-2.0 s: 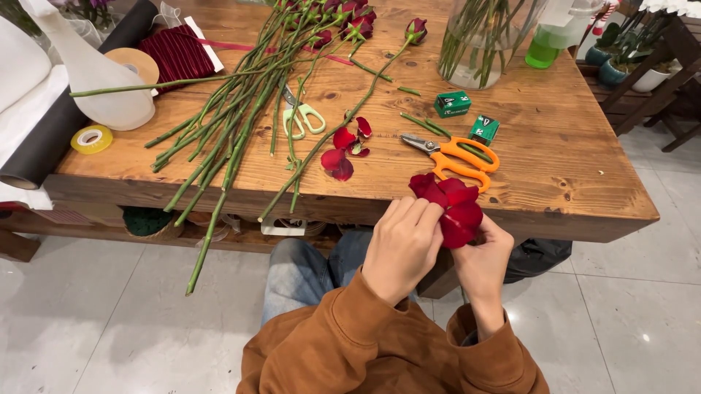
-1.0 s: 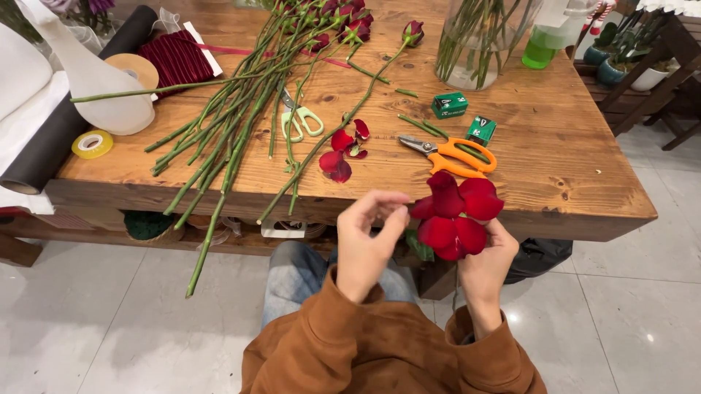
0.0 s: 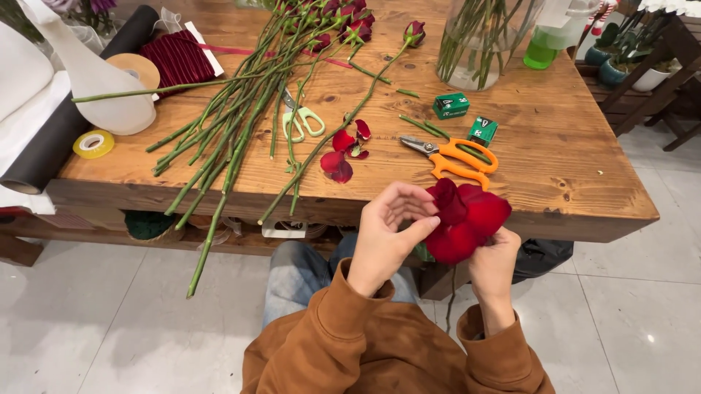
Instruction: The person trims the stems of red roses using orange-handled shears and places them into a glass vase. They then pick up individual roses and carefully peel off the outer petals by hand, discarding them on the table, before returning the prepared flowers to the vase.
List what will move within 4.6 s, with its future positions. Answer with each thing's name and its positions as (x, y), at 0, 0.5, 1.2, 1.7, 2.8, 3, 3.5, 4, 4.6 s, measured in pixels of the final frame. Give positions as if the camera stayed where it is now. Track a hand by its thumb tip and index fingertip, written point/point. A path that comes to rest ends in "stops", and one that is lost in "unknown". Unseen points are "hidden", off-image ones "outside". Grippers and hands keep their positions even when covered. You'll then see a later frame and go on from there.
opened red rose with long stem: (462, 224) (460, 219) (454, 221) (460, 222) (445, 223) (444, 221) (444, 221) (452, 224) (445, 228)
left hand: (440, 221)/(432, 197) (450, 221)/(448, 210) (429, 222)/(439, 219) (409, 235)/(426, 242) (428, 226)/(426, 211) (425, 226)/(426, 214) (422, 225)/(428, 218) (425, 241)/(444, 244) (414, 216)/(412, 190)
right hand: (453, 238)/(455, 234) (460, 235)/(456, 223) (452, 235)/(447, 231) (462, 239)/(455, 226) (434, 231)/(437, 232) (434, 232)/(436, 234) (434, 233)/(436, 237) (439, 232)/(443, 240) (444, 232)/(446, 234)

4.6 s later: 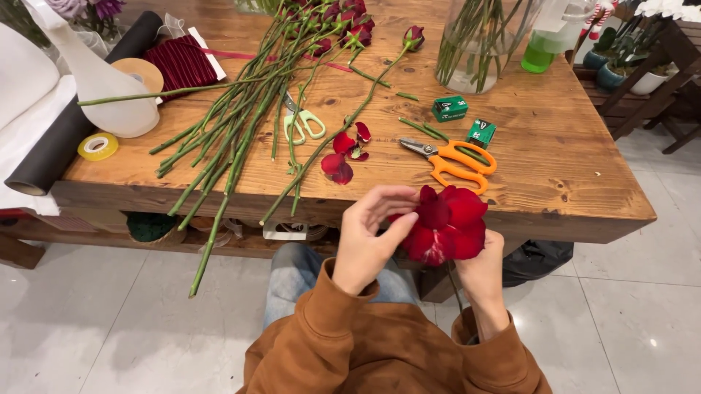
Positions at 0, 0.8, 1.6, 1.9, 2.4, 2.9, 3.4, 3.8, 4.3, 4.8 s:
opened red rose with long stem: (447, 228) (452, 224) (457, 223) (455, 225) (460, 234) (451, 232) (446, 230) (446, 229) stops
left hand: (416, 216)/(414, 190) (431, 222)/(435, 221) (437, 230)/(452, 228) (425, 238)/(447, 229) (394, 236)/(414, 222) (401, 220)/(410, 210) (399, 219)/(406, 220) (412, 221)/(430, 219) (422, 230)/(435, 217) (429, 231)/(426, 218)
right hand: (446, 232)/(448, 235) (445, 234)/(444, 235) (443, 235)/(444, 240) (445, 235)/(447, 231) (453, 230)/(457, 225) (445, 230)/(448, 223) (441, 232)/(445, 223) (441, 231)/(446, 221) stops

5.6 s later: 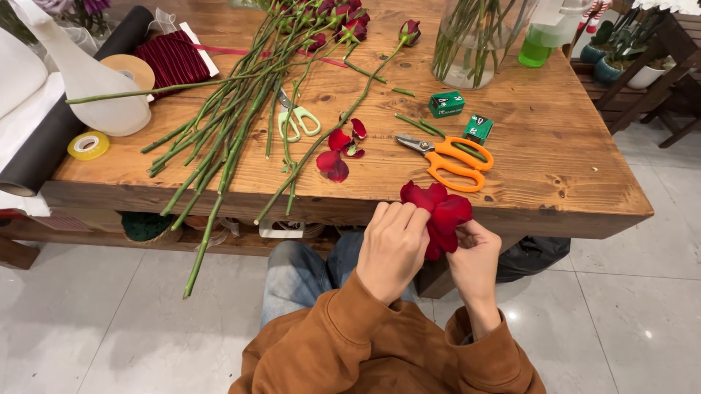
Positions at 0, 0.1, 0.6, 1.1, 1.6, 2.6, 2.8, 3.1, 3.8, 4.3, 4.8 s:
opened red rose with long stem: (440, 219) (442, 219) (445, 218) (444, 223) (458, 225) (460, 222) (456, 223) (457, 222) (454, 218) (449, 221) (447, 221)
left hand: (418, 221)/(423, 222) (419, 220)/(425, 223) (428, 228)/(439, 222) (449, 274)/(446, 285) (415, 209)/(428, 199) (434, 211)/(447, 197) (432, 214)/(440, 196) (436, 219)/(440, 199) (436, 226)/(443, 216) (431, 224)/(431, 210) (424, 225)/(430, 216)
right hand: (434, 232)/(440, 215) (435, 231)/(441, 215) (437, 242)/(439, 219) (438, 241)/(439, 231) (436, 235)/(437, 229) (460, 249)/(461, 250) (461, 248)/(463, 250) (456, 244)/(457, 247) (443, 230)/(443, 240) (443, 240)/(440, 247) (445, 248)/(439, 251)

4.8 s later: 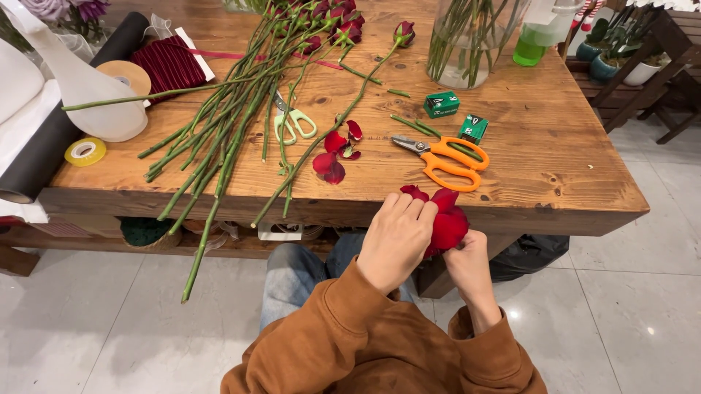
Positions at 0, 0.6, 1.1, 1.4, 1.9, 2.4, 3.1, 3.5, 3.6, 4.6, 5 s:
opened red rose with long stem: (442, 221) (444, 220) (442, 218) (444, 219) (452, 224) (452, 228) (453, 229) (454, 229) (454, 229) (457, 236) (458, 236)
left hand: (420, 225)/(425, 217) (421, 227)/(430, 220) (432, 230)/(439, 228) (444, 262)/(462, 260) (416, 206)/(433, 192) (427, 216)/(446, 204) (433, 230)/(436, 211) (433, 227)/(434, 221) (433, 226)/(435, 223) (435, 239)/(466, 235) (432, 230)/(453, 228)

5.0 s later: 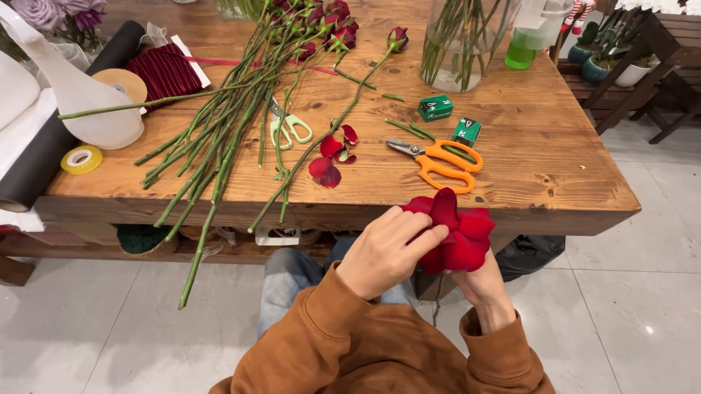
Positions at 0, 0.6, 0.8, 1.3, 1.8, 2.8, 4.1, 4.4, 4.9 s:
opened red rose with long stem: (452, 235) (456, 234) (462, 228) (407, 114) outside (173, 93) outside outside outside
left hand: (426, 229)/(447, 227) (419, 246)/(436, 258) (400, 245)/(407, 239) (424, 169)/(427, 181) outside (122, 76)/(132, 76) outside outside outside
right hand: (429, 243)/(428, 241) (426, 240)/(423, 230) (432, 232)/(429, 219) (463, 180)/(456, 160) (438, 176)/(439, 142) (420, 135)/(418, 168) (477, 124)/(476, 117) (487, 123)/(483, 119) (500, 123)/(491, 122)

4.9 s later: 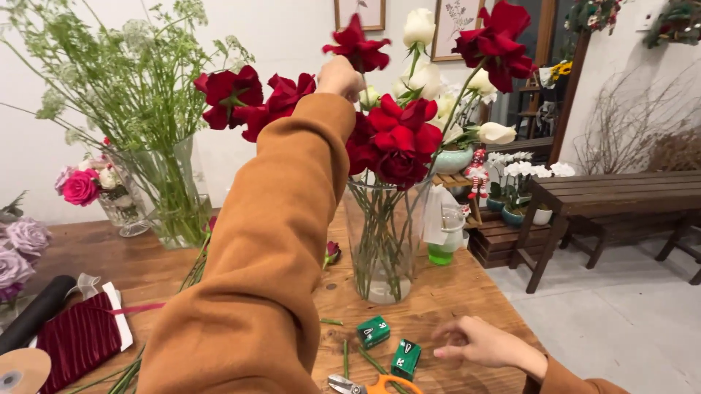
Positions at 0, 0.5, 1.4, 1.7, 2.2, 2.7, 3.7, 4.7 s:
clear glass vase of red roses: (386, 239) (379, 236) (367, 243) (380, 283) stops
dark red rose with long stem: hidden hidden hidden (131, 335) (308, 374) (342, 375) outside outside
right hand: (434, 351)/(428, 342) (378, 232)/(404, 184) (384, 222)/(421, 178) (331, 284)/(331, 272) (348, 295)/(322, 289) (362, 387)/outside outside outside

